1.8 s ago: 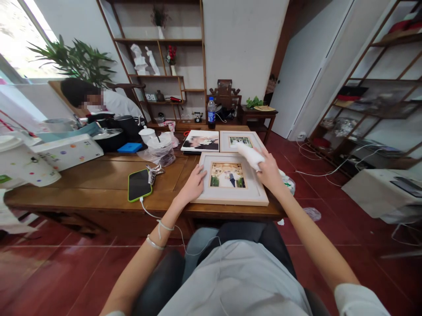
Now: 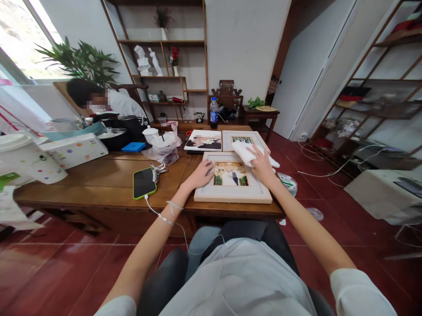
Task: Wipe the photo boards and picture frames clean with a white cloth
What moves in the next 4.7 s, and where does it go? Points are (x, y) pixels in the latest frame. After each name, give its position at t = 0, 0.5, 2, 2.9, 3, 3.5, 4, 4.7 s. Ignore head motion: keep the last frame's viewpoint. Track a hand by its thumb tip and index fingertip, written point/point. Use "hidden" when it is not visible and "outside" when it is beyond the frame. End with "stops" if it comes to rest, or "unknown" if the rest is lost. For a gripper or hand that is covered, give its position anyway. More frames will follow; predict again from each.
white cloth: (252, 155) (253, 157) (256, 185) (255, 182) (255, 177) (250, 159) (248, 176) (248, 174)
right hand: (256, 166)/(247, 164) (251, 172)/(247, 169) (252, 203)/(245, 199) (250, 202)/(243, 196) (249, 195)/(243, 189) (244, 171)/(241, 169) (240, 192)/(237, 186) (244, 188)/(238, 187)

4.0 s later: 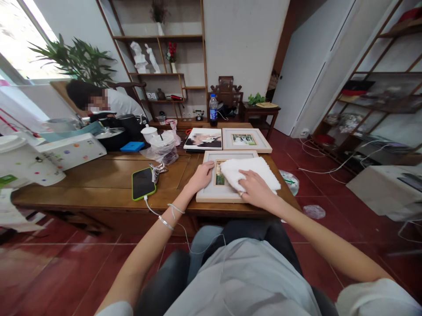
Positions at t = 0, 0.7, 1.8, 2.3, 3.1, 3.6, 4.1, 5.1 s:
white cloth: (250, 175) (250, 173) (250, 180) (242, 150) (243, 160) (242, 180) (242, 164) (234, 153)
right hand: (241, 192)/(238, 186) (245, 188)/(239, 187) (249, 196)/(241, 196) (242, 161)/(233, 159) (239, 171)/(228, 164) (236, 192)/(228, 193) (243, 177)/(232, 172) (244, 166)/(234, 162)

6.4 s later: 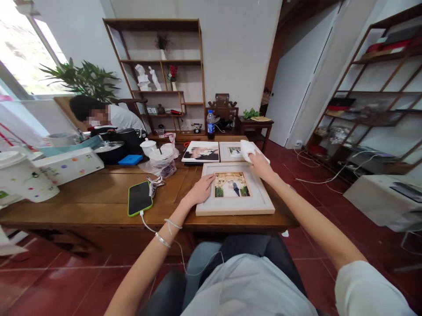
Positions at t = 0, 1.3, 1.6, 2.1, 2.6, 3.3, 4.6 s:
white cloth: (252, 152) (248, 167) (255, 189) (250, 166) (248, 192) (246, 167) (243, 199)
right hand: (254, 164)/(248, 159) (246, 177)/(238, 173) (251, 202)/(242, 200) (244, 178)/(237, 172) (250, 212)/(237, 208) (240, 180)/(232, 177) (241, 216)/(231, 216)

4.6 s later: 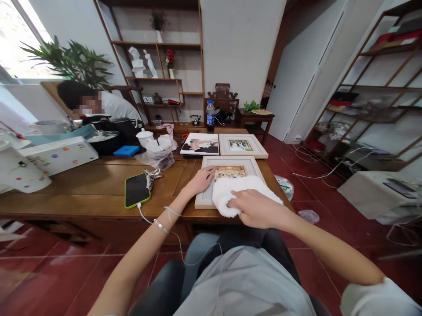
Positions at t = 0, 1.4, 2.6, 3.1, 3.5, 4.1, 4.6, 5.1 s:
white cloth: (244, 193) (257, 159) (246, 158) (258, 192) (250, 167) (254, 188) (244, 164) (246, 183)
right hand: (242, 209)/(231, 209) (256, 169)/(248, 164) (244, 170)/(234, 164) (255, 209)/(243, 206) (247, 181)/(235, 173) (252, 204)/(240, 203) (244, 179)/(230, 173) (244, 197)/(234, 198)

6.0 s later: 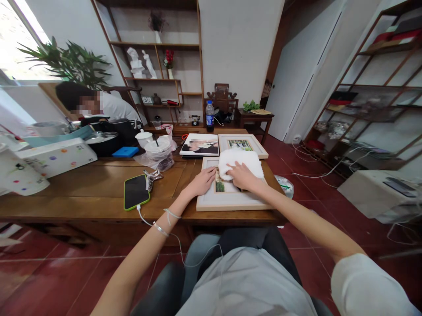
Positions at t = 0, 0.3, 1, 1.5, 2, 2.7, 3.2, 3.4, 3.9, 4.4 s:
white cloth: (241, 164) (245, 194) (240, 165) (239, 192) (229, 144) (264, 158) (232, 163) (236, 166) (239, 192) (235, 170)
right hand: (236, 176)/(227, 175) (239, 210)/(231, 210) (234, 177)/(226, 175) (235, 210)/(223, 207) (233, 158)/(223, 154) (259, 165)/(252, 167) (228, 172)/(221, 171) (231, 175)/(223, 175) (243, 206)/(229, 207) (229, 184)/(220, 180)

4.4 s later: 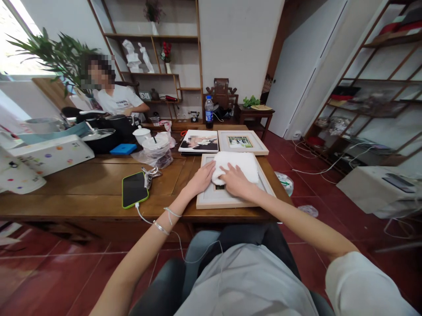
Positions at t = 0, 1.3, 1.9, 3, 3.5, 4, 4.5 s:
white cloth: (235, 168) (254, 163) (256, 166) (252, 166) (249, 166) (250, 172) (246, 166)
right hand: (229, 181)/(220, 177) (251, 176)/(243, 174) (253, 180)/(240, 172) (250, 182)/(237, 173) (248, 180)/(235, 176) (250, 188)/(234, 180) (246, 180)/(232, 176)

